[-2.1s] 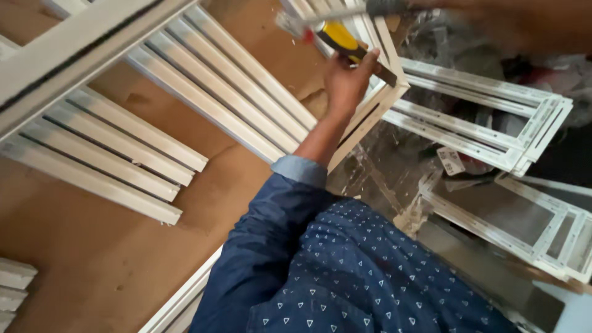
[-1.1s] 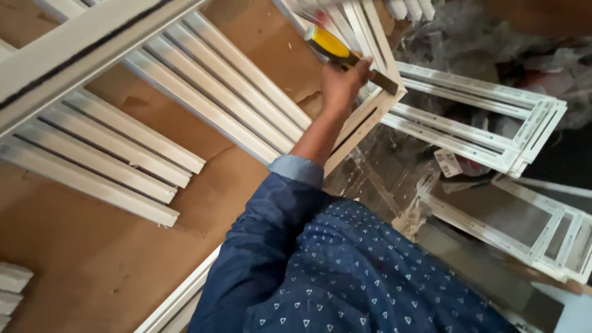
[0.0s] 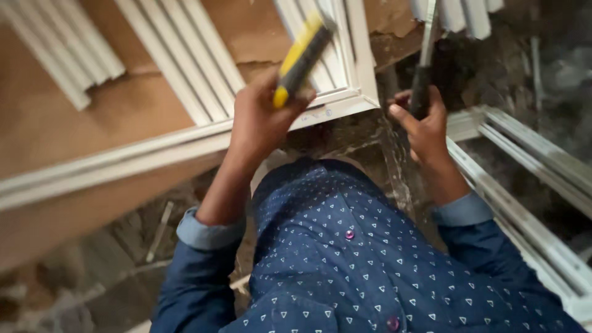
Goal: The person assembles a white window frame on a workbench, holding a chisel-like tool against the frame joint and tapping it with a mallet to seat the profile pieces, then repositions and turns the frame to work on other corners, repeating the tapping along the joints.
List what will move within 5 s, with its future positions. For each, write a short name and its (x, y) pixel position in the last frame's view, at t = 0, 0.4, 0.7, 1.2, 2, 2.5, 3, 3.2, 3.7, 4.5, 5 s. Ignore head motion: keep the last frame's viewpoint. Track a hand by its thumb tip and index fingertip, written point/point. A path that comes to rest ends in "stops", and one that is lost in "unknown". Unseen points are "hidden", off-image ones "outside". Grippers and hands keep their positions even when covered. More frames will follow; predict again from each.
chisel with yellow and black handle: (287, 88) (228, 158) (235, 167) (246, 162) (167, 163) (113, 153) (133, 160) (110, 174) (42, 48) (177, 178) (30, 216)
red-tipped mallet with black grip: (426, 56) (334, 56) (341, 41) (311, 80) outside outside outside outside (511, 6) (276, 130) (229, 107)
white rectangular window frame: (176, 60) (149, 77) (163, 82) (157, 82) (185, 37) (126, 17) (122, 32) (131, 46) outside (218, 39) (115, 136)
left hand: (307, 93)/(292, 83) (237, 152)/(225, 140) (245, 156)/(231, 147) (256, 152)/(243, 141) (175, 152)/(166, 162) (115, 135)/(118, 141) (127, 144)/(130, 138) (105, 155)/(108, 162) (26, 15)/(33, 23) (196, 161)/(198, 161) (46, 202)/(55, 215)
right hand: (394, 110)/(409, 98) (356, 89)/(368, 77) (363, 82)/(374, 69) (364, 84)/(364, 71) (402, 60)/(418, 50) unknown

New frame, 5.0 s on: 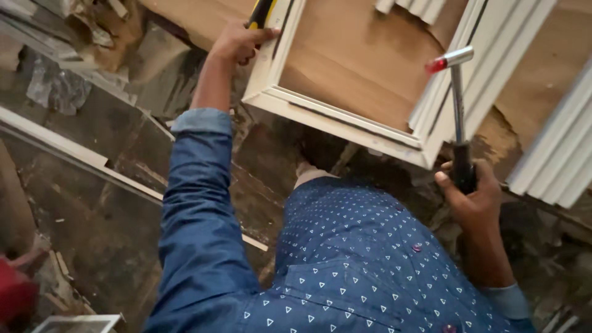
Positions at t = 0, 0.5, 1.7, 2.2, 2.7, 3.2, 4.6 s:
chisel with yellow and black handle: (255, 24) hidden (296, 32) (289, 21) (294, 26) (292, 26) (288, 25)
red-tipped mallet with black grip: (459, 122) (379, 31) (408, 29) (404, 27) (393, 49) (368, 70) (370, 67)
white rectangular window frame: (370, 51) (314, 16) (321, 26) stops
left hand: (275, 30)/(260, 41) (271, 2)/outside (305, 43)/(307, 17) (298, 33)/outside (300, 34)/(294, 12) (299, 35)/(291, 16) (296, 32)/(288, 17)
right hand: (439, 174)/(453, 169) (346, 87)/(360, 87) (367, 73)/(375, 69) (371, 72)/(374, 69) (382, 91)/(380, 94) (362, 113)/(369, 90) (362, 110)/(376, 85)

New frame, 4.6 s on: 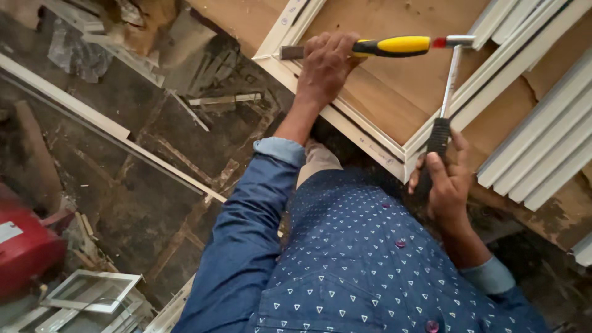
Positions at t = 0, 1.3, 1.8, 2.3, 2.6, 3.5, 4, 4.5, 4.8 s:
chisel with yellow and black handle: (355, 48) (352, 48) (350, 47) (346, 46) (345, 46) (343, 53) stops
red-tipped mallet with black grip: (445, 108) (439, 109) (458, 109) (469, 97) (470, 80) (470, 82) (468, 106) (453, 114) (494, 123)
white rectangular window frame: (407, 58) (407, 58) (407, 58) (407, 58) (397, 51) stops
left hand: (363, 57)/(356, 40) (361, 55)/(353, 43) (358, 54)/(350, 41) (356, 54)/(355, 29) (354, 55)/(356, 32) (353, 58)/(348, 39) (361, 62)/(346, 44) stops
right hand: (428, 155)/(447, 127) (423, 160)/(439, 127) (439, 153)/(464, 126) (443, 142)/(469, 119) (420, 128)/(464, 105) (425, 128)/(467, 103) (452, 146)/(450, 147) (427, 149)/(433, 146) (451, 145)/(459, 144)

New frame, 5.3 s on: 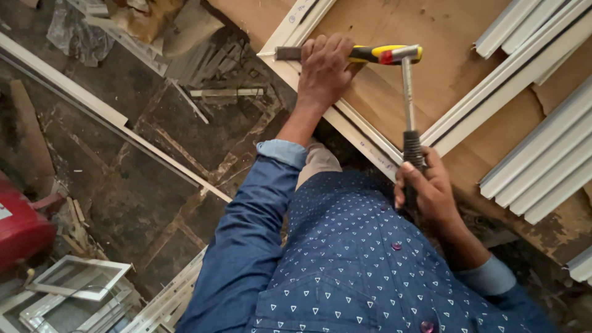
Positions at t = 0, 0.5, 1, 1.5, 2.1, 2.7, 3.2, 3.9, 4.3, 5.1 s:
chisel with yellow and black handle: (349, 54) (347, 55) (344, 53) (341, 52) (341, 48) (341, 41) (348, 53) (344, 50) (345, 44) (346, 51)
red-tipped mallet with black grip: (411, 122) (481, 120) (422, 121) (451, 113) (465, 109) (462, 101) (459, 103) (457, 105) (456, 103) (473, 128)
white rectangular window frame: (405, 58) (405, 58) (405, 58) (405, 58) (405, 58) (399, 51) (402, 53) (401, 58) (402, 56) (394, 49)
left hand: (364, 63)/(350, 50) (357, 63)/(349, 50) (352, 66)/(346, 46) (352, 61)/(343, 47) (352, 57)/(346, 40) (354, 52)/(355, 32) (365, 67)/(365, 45) (360, 62)/(359, 39) (360, 56)/(360, 32) (361, 64)/(352, 44)
right hand: (401, 167)/(404, 157) (450, 151)/(449, 153) (402, 161)/(409, 156) (428, 150)/(429, 144) (426, 144)/(437, 137) (422, 133)/(435, 124) (422, 136)/(436, 126) (420, 138)/(435, 126) (420, 138)/(434, 125) (443, 153)/(443, 146)

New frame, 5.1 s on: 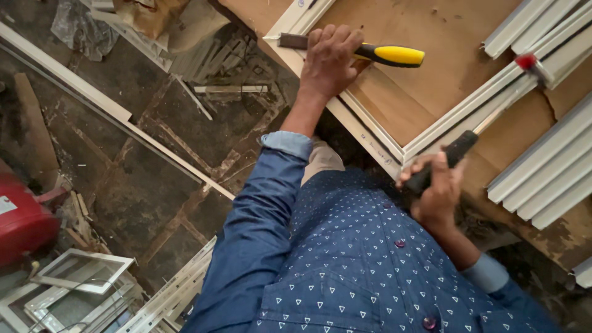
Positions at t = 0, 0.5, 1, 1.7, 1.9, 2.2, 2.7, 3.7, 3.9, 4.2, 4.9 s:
chisel with yellow and black handle: (352, 49) (351, 49) (350, 46) (345, 45) (343, 44) (343, 43) (341, 40) (337, 39) stops
red-tipped mallet with black grip: (479, 128) (429, 124) (481, 119) (480, 116) (412, 129) (423, 124) (470, 109) (476, 114) (436, 109) (431, 109) (458, 112)
left hand: (368, 62)/(359, 43) (364, 61)/(358, 43) (355, 56)/(356, 40) (353, 56)/(352, 39) (349, 55)/(352, 35) (351, 54)/(351, 33) (354, 52)/(347, 34) (353, 50)/(341, 33) (352, 50)/(341, 32) stops
right hand: (448, 153)/(449, 145) (412, 166)/(411, 157) (450, 151)/(448, 148) (454, 147)/(448, 141) (408, 164)/(402, 160) (410, 162)/(407, 156) (444, 145)/(439, 143) (448, 143)/(446, 137) (420, 143)/(414, 137) (417, 142)/(411, 139) (431, 141)/(430, 137)

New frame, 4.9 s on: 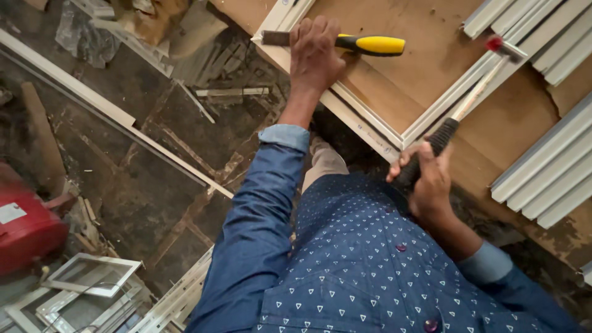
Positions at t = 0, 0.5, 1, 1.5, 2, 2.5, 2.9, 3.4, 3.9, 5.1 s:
red-tipped mallet with black grip: (458, 114) (459, 102) (452, 103) (450, 103) (449, 103) (446, 108) (417, 120) (424, 126) (456, 122) (432, 104)
left hand: (353, 50)/(335, 35) (365, 59)/(383, 35) (370, 64)/(392, 44) (366, 67)/(375, 40) (366, 63)/(373, 36) (364, 58)/(359, 35) (359, 57)/(358, 33) (359, 57)/(358, 34) (359, 56)/(359, 36) (352, 54)/(354, 32)
right hand: (432, 143)/(431, 138) (432, 141)/(434, 135) (424, 138)/(430, 131) (423, 137)/(429, 131) (424, 137)/(428, 130) (430, 143)/(425, 136) (407, 156)/(406, 150) (421, 160)/(414, 156) (440, 153)/(430, 148) (415, 136)/(411, 137)

